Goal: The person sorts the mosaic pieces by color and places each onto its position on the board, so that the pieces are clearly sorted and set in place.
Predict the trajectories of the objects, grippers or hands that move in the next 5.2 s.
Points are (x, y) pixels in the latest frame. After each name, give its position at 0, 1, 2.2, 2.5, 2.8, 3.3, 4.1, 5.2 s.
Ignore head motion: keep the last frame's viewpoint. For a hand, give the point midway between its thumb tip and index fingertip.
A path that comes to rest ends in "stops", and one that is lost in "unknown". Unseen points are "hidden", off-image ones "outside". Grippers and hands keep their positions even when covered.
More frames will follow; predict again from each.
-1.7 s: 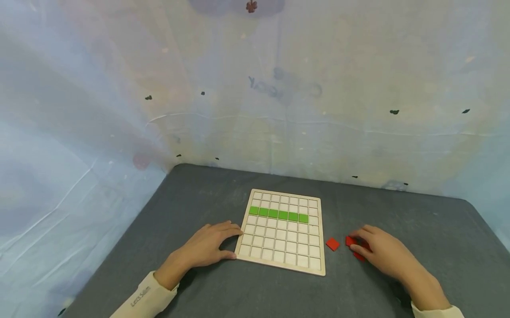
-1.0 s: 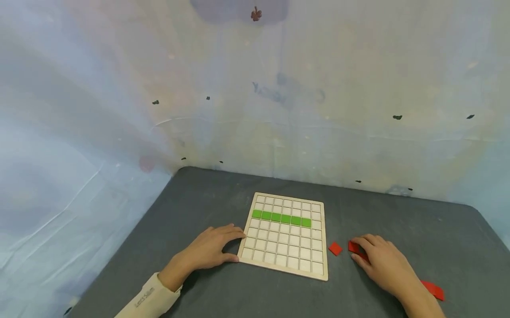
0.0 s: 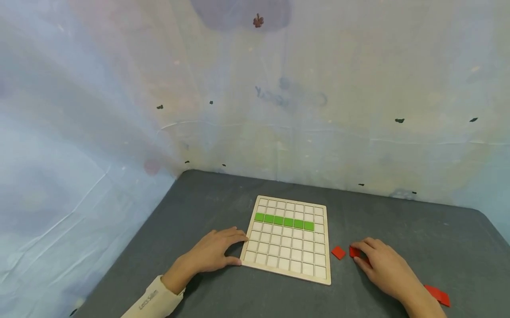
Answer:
red square mosaic tile: (354, 252) (354, 253) (355, 248) (355, 248) (353, 245) (340, 241) (335, 236) (315, 235)
right hand: (350, 258) (349, 258) (352, 251) (351, 250) (349, 248) (336, 244) (329, 239) (309, 239)

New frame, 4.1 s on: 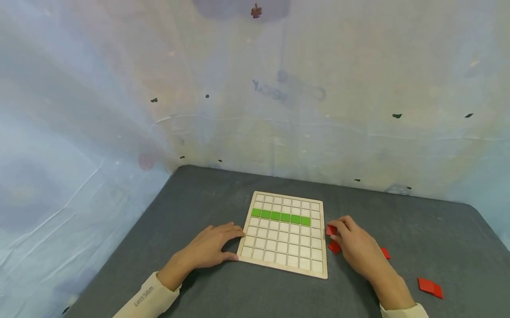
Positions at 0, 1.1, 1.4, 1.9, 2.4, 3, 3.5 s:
red square mosaic tile: (331, 231) (312, 230) (306, 225) (292, 220) (284, 221) (278, 220) hidden
right hand: (326, 233) (306, 234) (301, 229) (287, 224) (279, 224) (273, 223) unknown

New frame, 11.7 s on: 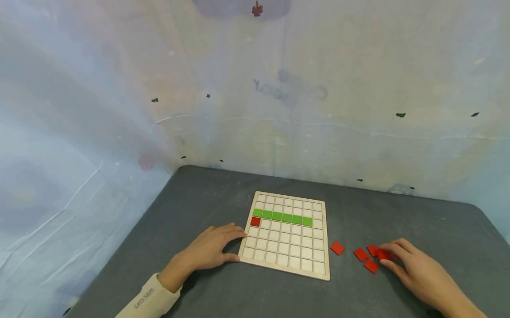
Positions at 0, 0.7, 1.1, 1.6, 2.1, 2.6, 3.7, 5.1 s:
red square mosaic tile: (384, 255) (372, 253) (369, 250) (360, 248) (353, 245) (346, 244) (333, 243) (312, 245)
right hand: (376, 259) (365, 257) (362, 255) (353, 251) (348, 249) (340, 247) (326, 246) (306, 250)

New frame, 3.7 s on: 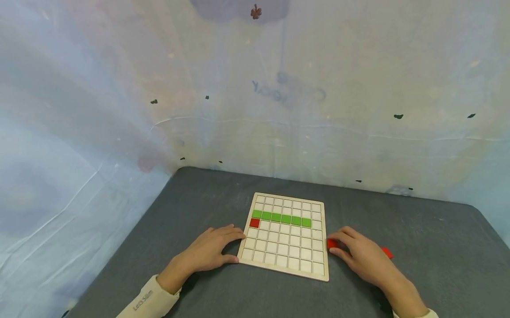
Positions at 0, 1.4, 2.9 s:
red square mosaic tile: (331, 244) (311, 246) hidden
right hand: (325, 247) (305, 250) unknown

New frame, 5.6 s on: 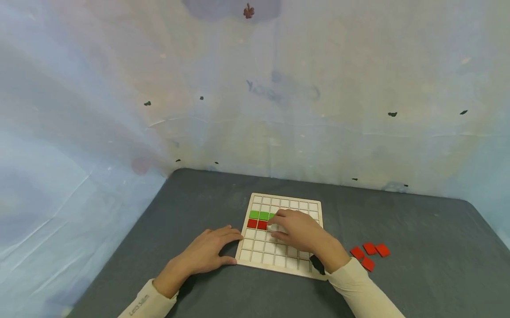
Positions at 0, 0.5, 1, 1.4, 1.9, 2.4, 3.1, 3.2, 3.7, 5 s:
red square mosaic tile: (368, 264) (368, 264) (368, 264) (368, 264) (367, 263) (367, 262) (368, 261) (368, 261) (371, 252) (366, 252)
right hand: (266, 233) (315, 244) (354, 256) (359, 265) (362, 270) (363, 270) (361, 265) (361, 264) (364, 255) (361, 255)

